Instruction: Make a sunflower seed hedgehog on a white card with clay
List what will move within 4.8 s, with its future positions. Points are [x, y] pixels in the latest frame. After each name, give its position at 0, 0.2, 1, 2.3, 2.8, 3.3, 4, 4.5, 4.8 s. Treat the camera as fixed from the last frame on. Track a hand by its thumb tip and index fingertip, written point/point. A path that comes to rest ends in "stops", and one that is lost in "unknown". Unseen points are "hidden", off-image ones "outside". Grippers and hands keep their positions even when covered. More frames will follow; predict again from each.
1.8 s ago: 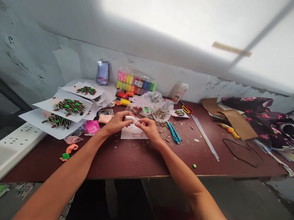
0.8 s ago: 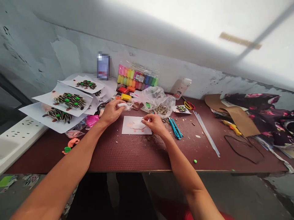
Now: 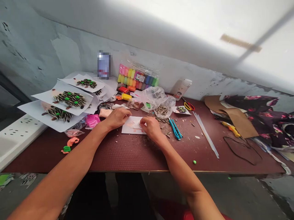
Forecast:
small piece of white clay: [140, 123] [139, 123] [138, 123] [135, 126] [137, 125] [138, 126] stops
left hand: [127, 116]/[131, 117] [125, 116]/[130, 118] [125, 117]/[131, 118] [125, 129]/[132, 118] stops
right hand: [141, 124]/[139, 124] [145, 124]/[140, 123] [145, 126]/[138, 124] [142, 129]/[133, 128] [145, 128]/[137, 126] [145, 128]/[138, 127] [147, 129]/[141, 127] [148, 129]/[142, 128] [146, 128]/[139, 123]

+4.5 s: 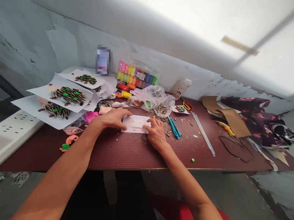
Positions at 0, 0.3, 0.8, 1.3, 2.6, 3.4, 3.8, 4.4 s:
right hand: [148, 127]/[142, 126] [146, 126]/[139, 122] [147, 127]/[141, 123] [153, 124]/[147, 121] [153, 125]/[145, 121] [143, 125]/[142, 122] [148, 122]/[145, 122] [144, 125]/[142, 123]

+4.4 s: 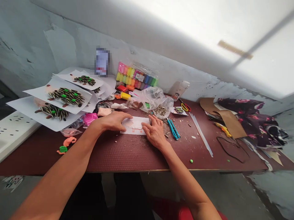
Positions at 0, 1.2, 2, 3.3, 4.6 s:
right hand: [143, 126]/[141, 124] [152, 128]/[144, 126] [149, 131]/[141, 129] [142, 132]/[133, 129] [143, 131]/[134, 128]

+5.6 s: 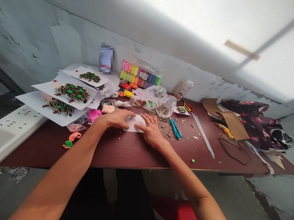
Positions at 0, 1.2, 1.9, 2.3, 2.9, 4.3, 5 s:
right hand: [143, 129]/[133, 126] [148, 131]/[139, 127] [153, 131]/[145, 127] [152, 132]/[144, 127] [151, 131]/[142, 129] [150, 129]/[142, 123] [146, 128]/[139, 121]

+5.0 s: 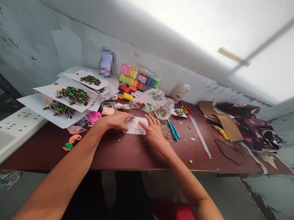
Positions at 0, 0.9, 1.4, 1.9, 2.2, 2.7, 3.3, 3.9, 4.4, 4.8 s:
right hand: [146, 130]/[138, 123] [139, 124]/[132, 125] [139, 125]/[133, 125] [139, 127]/[132, 127] [143, 125]/[136, 123] [144, 129]/[136, 124] [136, 127]/[136, 123] [137, 127]/[138, 121] [141, 127]/[141, 121] [139, 130]/[137, 125]

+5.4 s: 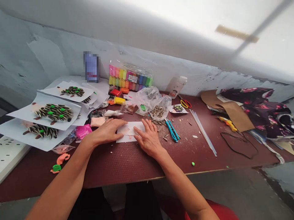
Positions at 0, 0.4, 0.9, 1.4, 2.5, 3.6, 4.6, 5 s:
right hand: [134, 136]/[134, 128] [135, 133]/[136, 126] [133, 132]/[132, 127] [137, 128]/[136, 124] [131, 142]/[131, 133] [132, 145]/[131, 136] [138, 142]/[138, 135] [140, 140]/[140, 134]

